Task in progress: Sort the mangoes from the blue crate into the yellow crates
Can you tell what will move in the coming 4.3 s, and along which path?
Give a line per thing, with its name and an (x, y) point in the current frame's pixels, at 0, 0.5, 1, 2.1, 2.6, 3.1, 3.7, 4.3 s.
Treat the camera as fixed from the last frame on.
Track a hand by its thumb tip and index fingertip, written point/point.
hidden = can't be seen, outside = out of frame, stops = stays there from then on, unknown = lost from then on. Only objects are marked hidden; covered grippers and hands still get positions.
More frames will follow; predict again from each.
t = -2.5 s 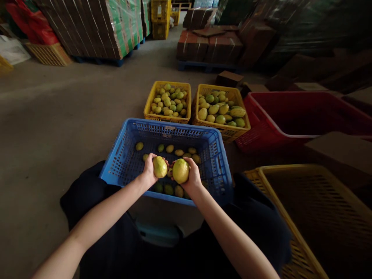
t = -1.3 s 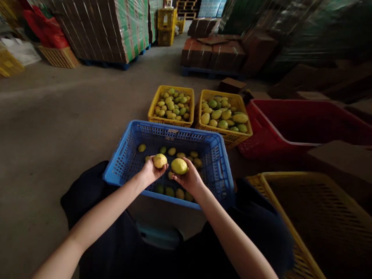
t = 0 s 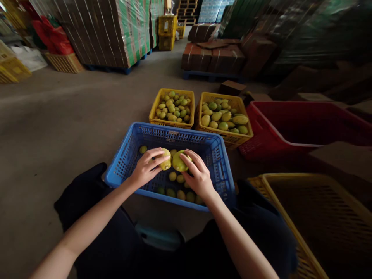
small yellow mango: (164, 160) (165, 160) (165, 162) (161, 165) (165, 167) (156, 158) (150, 159) (151, 165)
plump yellow-green mango: (181, 161) (182, 160) (184, 164) (177, 167) (180, 170) (191, 158) (186, 166) (182, 173)
left hand: (162, 165)/(169, 158) (166, 169)/(162, 160) (161, 157)/(163, 157) (161, 158)/(168, 158) (162, 157)/(167, 160) (151, 150)/(156, 150) (146, 154)/(152, 152) (148, 155)/(154, 156)
right hand: (185, 166)/(180, 154) (185, 166)/(180, 155) (188, 168)/(189, 162) (173, 168)/(169, 165) (177, 168)/(173, 170) (200, 155)/(186, 153) (192, 154)/(182, 159) (184, 159)/(177, 165)

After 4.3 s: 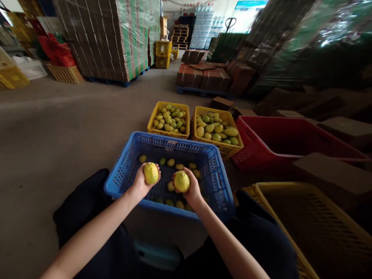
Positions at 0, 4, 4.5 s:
left hand: (148, 164)/(155, 164) (148, 187)/(149, 190) (147, 197)/(146, 197)
right hand: (183, 168)/(176, 174) (203, 164)/(203, 166) (189, 175)/(188, 170)

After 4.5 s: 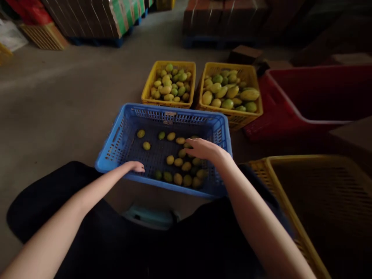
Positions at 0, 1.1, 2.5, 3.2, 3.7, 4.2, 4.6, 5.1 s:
round yellow-green mango: (146, 146) (149, 144) (115, 153) (127, 155) (135, 165) (137, 166) (143, 162) (148, 156)
oval yellow mango: hidden hidden hidden (165, 151) (159, 166) (163, 167) (164, 160) (164, 160)
left hand: (144, 171)/(143, 171) (149, 135)/(155, 148) (120, 148)/(124, 144) (127, 143)/(141, 145) (135, 155)/(149, 157) (150, 161)/(154, 160) (146, 148)/(150, 150) (143, 150)/(149, 152)

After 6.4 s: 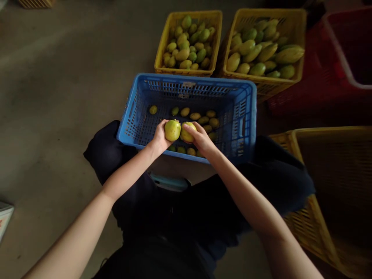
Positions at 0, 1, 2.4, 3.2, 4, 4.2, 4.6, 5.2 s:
round yellow-green mango: (172, 130) (171, 125) (171, 133) (170, 132) (171, 134) (171, 134) (171, 133) (163, 126)
oval yellow mango: (188, 132) (193, 126) (200, 140) (197, 137) (197, 144) (195, 143) (195, 142) (198, 117)
left hand: (170, 121)/(175, 120) (168, 114)/(176, 115) (167, 126)/(173, 116) (167, 125)/(172, 118) (168, 125)/(173, 118) (168, 125)/(173, 117) (168, 126)/(173, 117) (159, 119)/(163, 112)
right hand: (184, 124)/(185, 127) (196, 127)/(192, 118) (208, 126)/(201, 125) (204, 128)/(198, 126) (202, 129)/(195, 130) (201, 129)/(194, 129) (200, 130)/(193, 128) (204, 107)/(199, 107)

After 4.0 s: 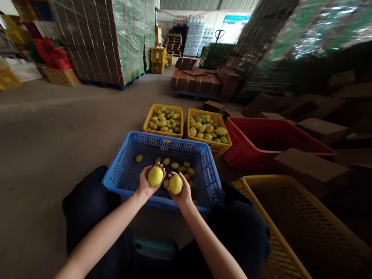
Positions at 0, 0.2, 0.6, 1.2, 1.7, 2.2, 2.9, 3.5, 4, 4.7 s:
round yellow-green mango: (155, 176) (155, 176) (155, 175) (149, 169) (145, 166) (165, 179) hidden hidden hidden hidden
oval yellow mango: (176, 184) (175, 184) (174, 183) (175, 164) hidden hidden hidden hidden hidden hidden
left hand: (153, 167)/(157, 162) (153, 167)/(157, 162) (152, 168)/(157, 162) (145, 163)/(149, 158) (142, 162)/(145, 158) (165, 174)/(167, 175) (188, 161)/(188, 161) (152, 180)/(151, 180) (179, 202)/(181, 196) (177, 186)/(175, 183)
right hand: (178, 172)/(174, 173) (178, 172)/(173, 172) (177, 173)/(172, 171) (178, 157)/(175, 157) (176, 156)/(172, 157) (164, 194)/(164, 196) (173, 194)/(173, 189) (198, 172)/(201, 172) (208, 182)/(210, 180) (202, 181)/(204, 180)

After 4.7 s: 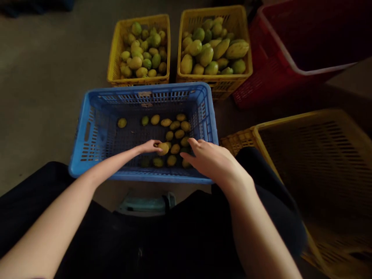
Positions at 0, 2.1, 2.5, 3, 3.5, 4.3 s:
smooth bright yellow mango: (163, 148) (81, 140) (69, 128) (110, 142) (98, 136) (105, 131)
large blotchy green-yellow mango: hidden hidden (122, 126) (135, 128) (130, 143) (139, 135)
left hand: (163, 151)/(163, 146) (69, 135)/(82, 133) (47, 117)/(70, 119) (114, 146)/(118, 131) (84, 120)/(97, 122) (94, 126)/(102, 116)
right hand: (183, 153)/(190, 147) (165, 155)/(169, 154) (120, 130)/(127, 127) (120, 149)/(134, 119) (128, 128)/(118, 131) (143, 120)/(132, 125)

